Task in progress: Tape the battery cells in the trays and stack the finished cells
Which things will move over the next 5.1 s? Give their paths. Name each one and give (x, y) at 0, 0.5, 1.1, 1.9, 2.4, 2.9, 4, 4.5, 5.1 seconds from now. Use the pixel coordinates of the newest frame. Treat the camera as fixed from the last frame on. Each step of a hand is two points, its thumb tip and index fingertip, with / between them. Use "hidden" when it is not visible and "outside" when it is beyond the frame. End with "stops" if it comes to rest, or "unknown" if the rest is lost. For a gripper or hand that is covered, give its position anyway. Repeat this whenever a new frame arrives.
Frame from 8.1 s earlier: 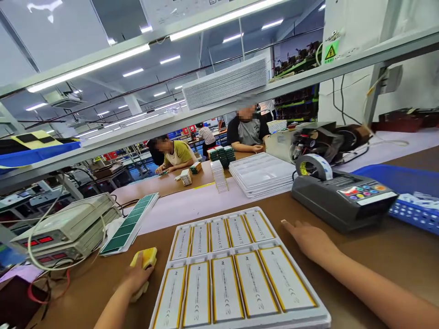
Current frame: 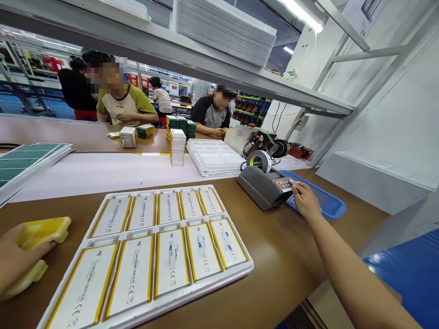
yellow plastic jig: hidden hidden (11, 265) hidden hidden hidden hidden hidden (25, 256)
strip of white 3M tape: hidden hidden (170, 252) (132, 269) stops
strip of white 3M tape: hidden hidden hidden hidden hidden (284, 200) (79, 288) stops
strip of white 3M tape: hidden hidden hidden hidden hidden hidden hidden (288, 196) (248, 200)

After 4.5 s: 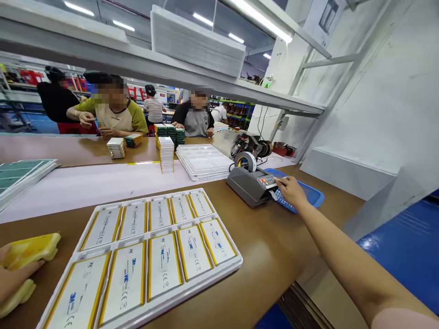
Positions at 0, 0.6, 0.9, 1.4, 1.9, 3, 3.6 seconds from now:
yellow plastic jig: hidden (15, 274) (8, 278) (12, 274) (58, 245) (135, 257) (135, 257)
black tweezers: hidden hidden hidden (233, 195) (240, 187) hidden hidden
strip of white 3M tape: (274, 193) (235, 200) (198, 203) (219, 203) (223, 191) (245, 218) (237, 214)
right hand: (277, 183)/(275, 181) (242, 197)/(241, 186) (197, 206)/(188, 197) (220, 204)/(217, 192) (229, 190)/(227, 183) (247, 218)/(233, 198) (226, 252)/(211, 235)

